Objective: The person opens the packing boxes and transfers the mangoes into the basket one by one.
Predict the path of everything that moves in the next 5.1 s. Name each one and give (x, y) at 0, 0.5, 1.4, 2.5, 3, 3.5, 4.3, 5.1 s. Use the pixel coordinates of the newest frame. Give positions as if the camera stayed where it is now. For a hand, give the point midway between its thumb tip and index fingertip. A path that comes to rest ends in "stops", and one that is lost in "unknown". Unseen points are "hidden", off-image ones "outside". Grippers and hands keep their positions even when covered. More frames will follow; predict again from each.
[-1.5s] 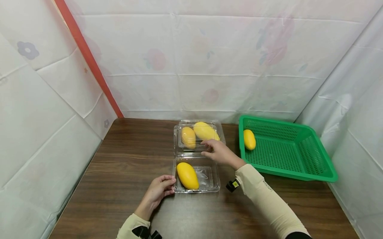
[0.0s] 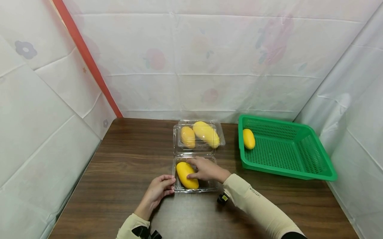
plump yellow mango: (187, 175) (187, 175) (187, 175) (194, 174) (195, 173) (195, 171) (198, 161) (207, 151)
right hand: (181, 171) (178, 173) (176, 174) (183, 171) (184, 170) (185, 168) (188, 157) (198, 146)

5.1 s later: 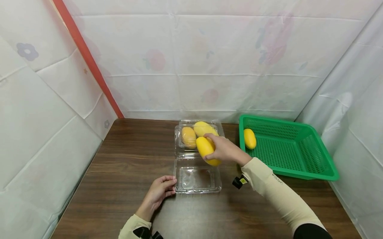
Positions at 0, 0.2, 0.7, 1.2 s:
plump yellow mango: (208, 151) (211, 149) (221, 144) (231, 142)
right hand: (199, 147) (202, 144) (212, 139) (223, 137)

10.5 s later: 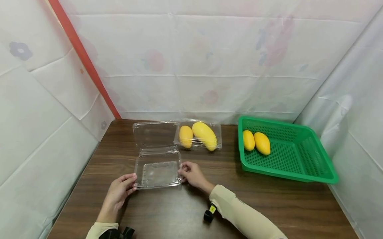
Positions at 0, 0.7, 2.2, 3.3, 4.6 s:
clear plastic clamshell box: (158, 163) (139, 151) (128, 147) stops
left hand: (131, 177) (111, 164) (95, 161) (93, 155) (127, 138)
right hand: (174, 171) (152, 157) (142, 158) (152, 154) (180, 137)

